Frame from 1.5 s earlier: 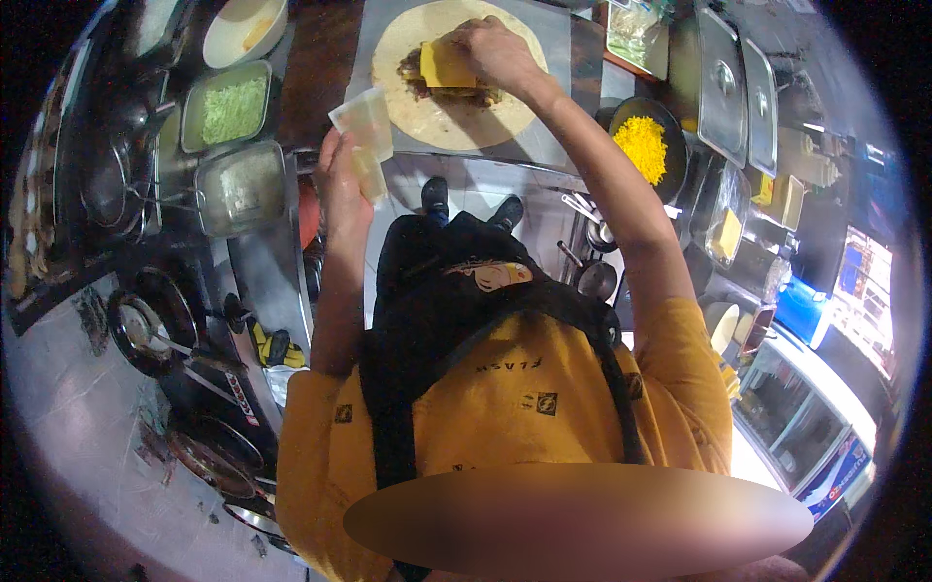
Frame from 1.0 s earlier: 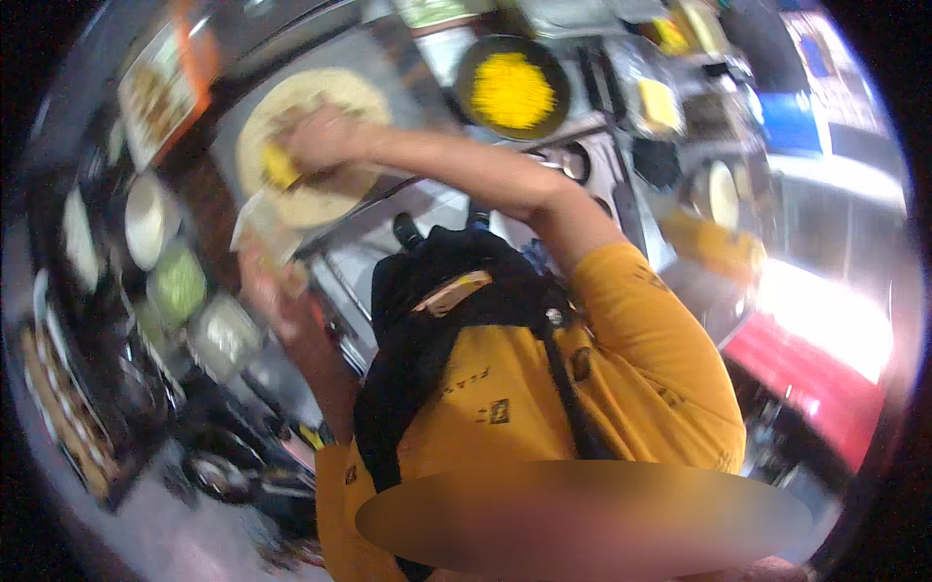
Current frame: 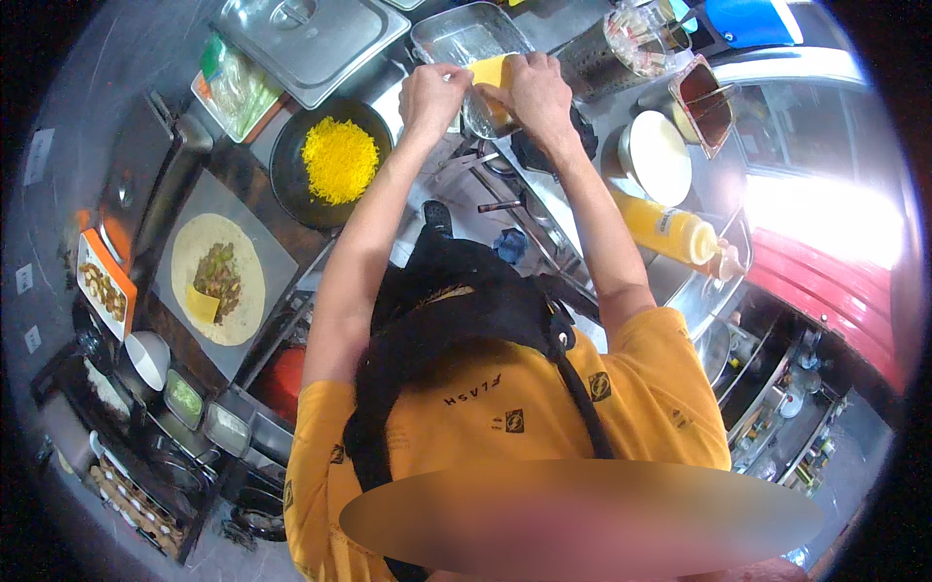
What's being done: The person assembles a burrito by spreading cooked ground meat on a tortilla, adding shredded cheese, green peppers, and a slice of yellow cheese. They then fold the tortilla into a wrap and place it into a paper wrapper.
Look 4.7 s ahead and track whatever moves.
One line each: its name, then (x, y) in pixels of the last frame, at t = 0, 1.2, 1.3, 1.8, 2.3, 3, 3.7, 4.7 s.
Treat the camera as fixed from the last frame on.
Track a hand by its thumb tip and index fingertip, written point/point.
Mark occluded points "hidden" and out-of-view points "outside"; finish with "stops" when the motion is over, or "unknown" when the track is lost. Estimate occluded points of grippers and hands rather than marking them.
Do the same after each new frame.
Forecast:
yellow cheese slice: (491, 73) (501, 86) (499, 87) (501, 86) (507, 82) (576, 86) (307, 136) (232, 246)
clear plastic cheese wrappers: hidden (464, 123) (464, 123) (471, 124) (480, 122) (401, 148) (298, 196) (218, 357)
left hand: (464, 76)/(456, 75) (479, 78)/(478, 79) (482, 76)/(483, 77) (485, 75)/(485, 74) (493, 70)/(490, 72) (599, 116)/(577, 91) (265, 171)/(265, 174) (196, 345)/(188, 334)
right hand: (484, 86)/(516, 64) (494, 79)/(504, 72) (494, 79)/(505, 72) (501, 78)/(511, 70) (515, 76)/(523, 71) (592, 109)/(587, 98) (333, 120)/(329, 116) (229, 235)/(233, 224)

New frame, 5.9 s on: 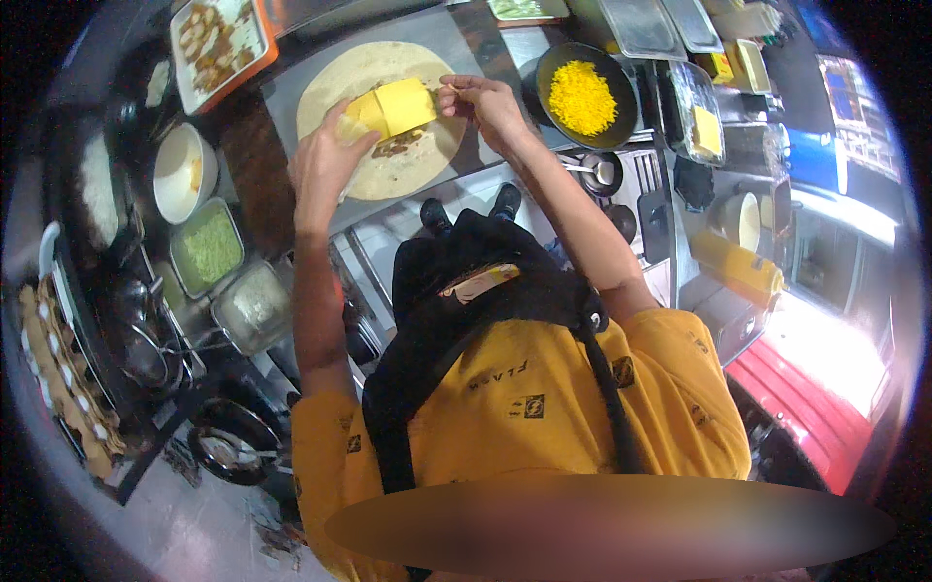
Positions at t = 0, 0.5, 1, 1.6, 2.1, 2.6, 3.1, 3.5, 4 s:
clear plastic cheese wrappers: (347, 131) (513, 142) (681, 361) (637, 493) (612, 499) hidden hidden hidden hidden
left hand: (374, 132)/(350, 103) (485, 104)/(507, 116) (695, 334)/(696, 337) (653, 495)/(643, 493) (659, 491)/(653, 487) (632, 387)/(628, 379) (559, 386)/(555, 377) (496, 372)/(492, 368) (476, 348)/(474, 341)
right hand: (455, 87)/(443, 83) (515, 180)/(519, 166) (677, 372)/(690, 371) (637, 494)/(642, 494) (614, 506)/(617, 499) (597, 539)/(599, 536) (576, 485)/(575, 481) (614, 418)/(617, 407) (601, 327)/(600, 313)

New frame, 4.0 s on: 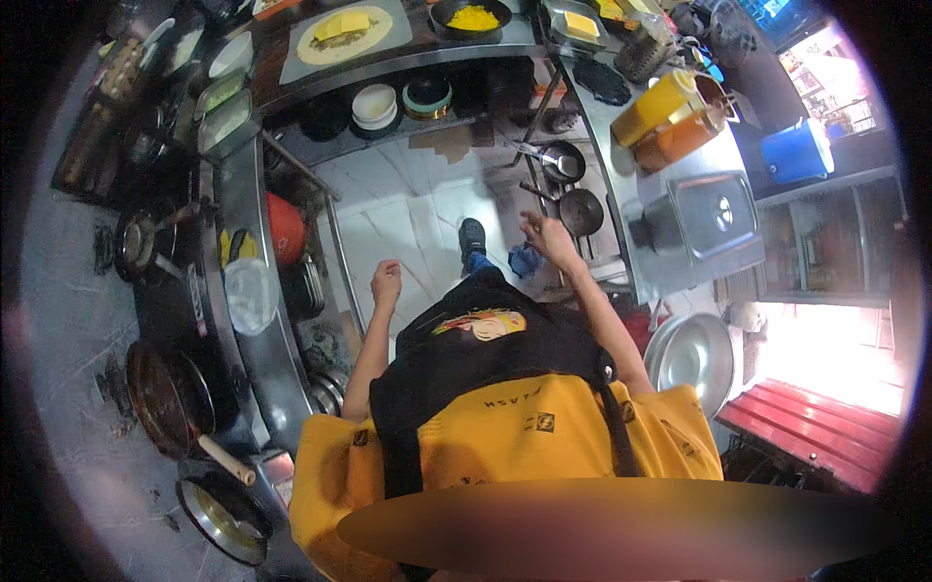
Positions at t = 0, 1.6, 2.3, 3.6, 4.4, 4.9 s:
left hand: (392, 265)/(393, 261) (290, 53)/(291, 45) (315, 39)/(319, 28) (326, 36)/(328, 23) (343, 69)/(340, 56) (331, 64)/(332, 53)
right hand: (523, 225)/(522, 213) (406, 32)/(410, 25) (380, 30)/(373, 16) (382, 24)/(376, 12) (378, 58)/(372, 55) (372, 54)/(364, 42)

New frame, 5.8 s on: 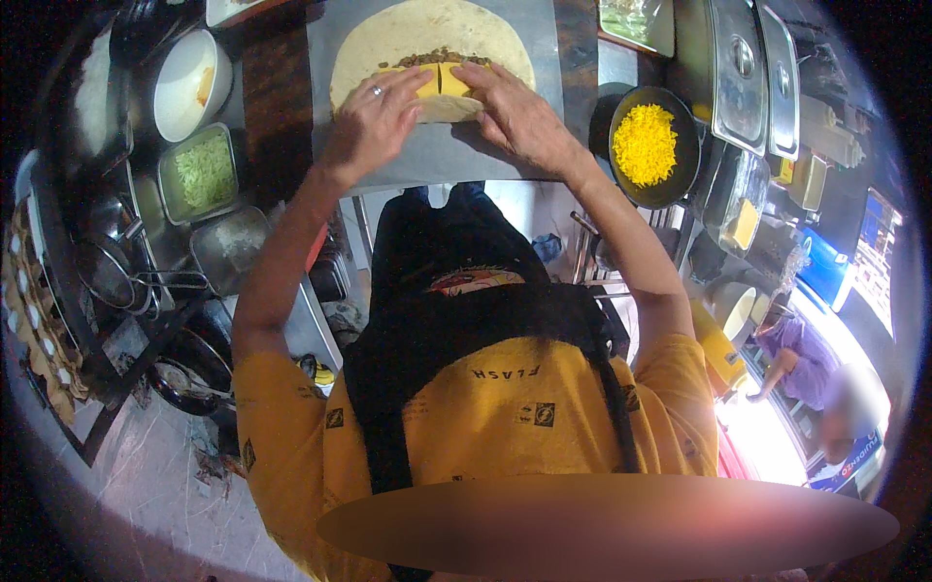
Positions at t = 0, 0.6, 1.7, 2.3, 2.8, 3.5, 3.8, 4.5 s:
left hand: (415, 106)/(428, 73) (418, 89)/(417, 68) (445, 131)/(442, 72) (442, 126)/(438, 76) (449, 124)/(435, 77) (451, 125)/(437, 68) (452, 125)/(437, 66) (438, 127)/(442, 70)
right hand: (480, 121)/(466, 72) (470, 90)/(468, 67) (470, 76)/(459, 55) (452, 86)/(437, 51) (432, 66)/(433, 57) (451, 51)/(446, 22) (463, 65)/(443, 34) (462, 74)/(460, 43)

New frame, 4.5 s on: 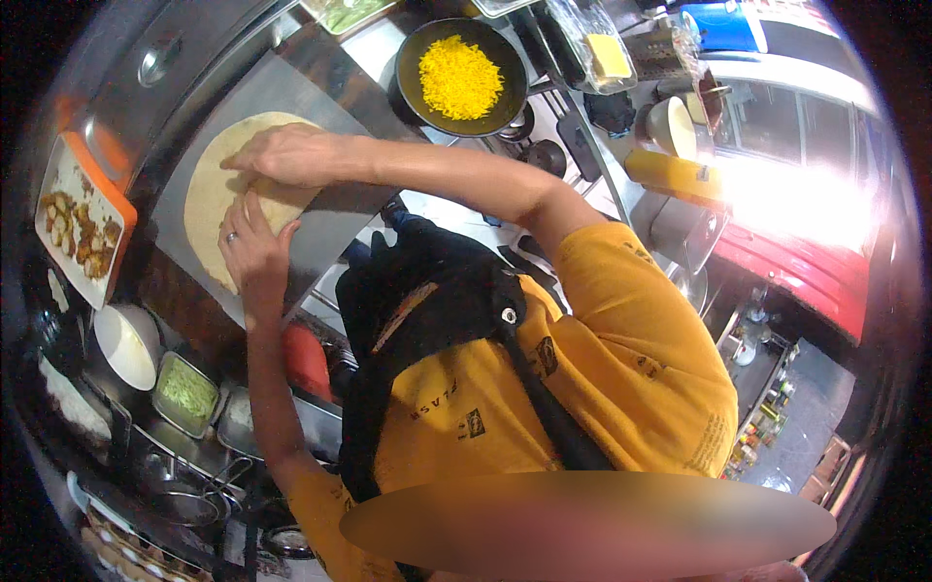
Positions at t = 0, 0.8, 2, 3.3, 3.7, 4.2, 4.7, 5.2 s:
left hand: (293, 224)/(250, 191) (293, 222)/(247, 188) (295, 218)/(252, 192) (238, 243)/(212, 255) (238, 249)/(220, 253) (233, 246)/(216, 241) (232, 247)/(211, 236) (255, 245)/(213, 227)
right hand: (262, 182)/(241, 163) (595, 110)/(602, 101) (292, 182)/(238, 171) (280, 230)/(234, 222) (281, 228)/(235, 224) (282, 226)/(236, 222) (278, 227)/(239, 222) (273, 230)/(236, 225)

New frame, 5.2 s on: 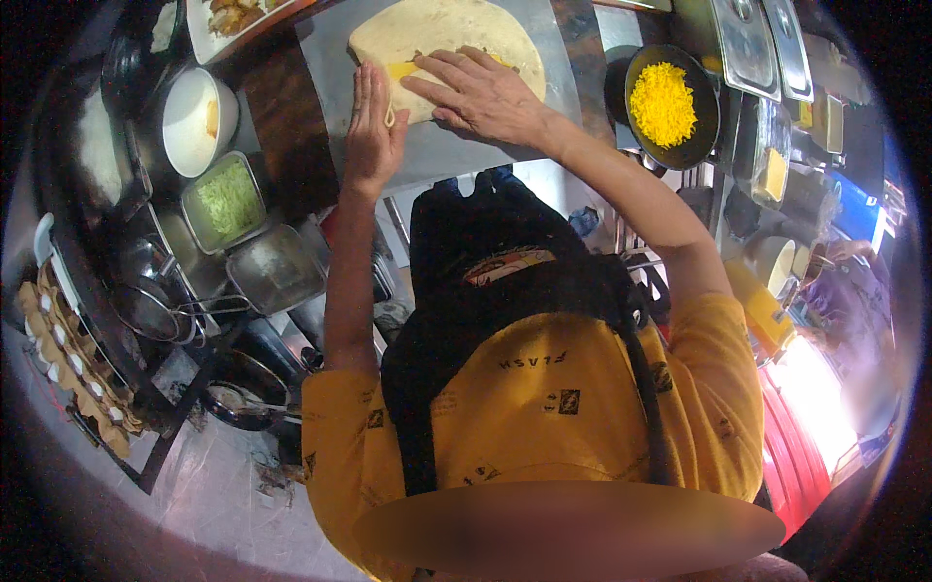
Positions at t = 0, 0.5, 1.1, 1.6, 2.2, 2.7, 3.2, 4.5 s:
left hand: (407, 111)/(382, 67) (400, 107)/(398, 72) (413, 92)/(404, 60) (432, 95)/(427, 63) (440, 94)/(438, 63) stops
right hand: (438, 109)/(409, 80) (436, 110)/(408, 81) (439, 110)/(417, 62) (439, 105)/(428, 49) (510, 38)/(531, 26) (513, 86)/(538, 66) (506, 101)/(505, 67) (478, 101)/(485, 60)

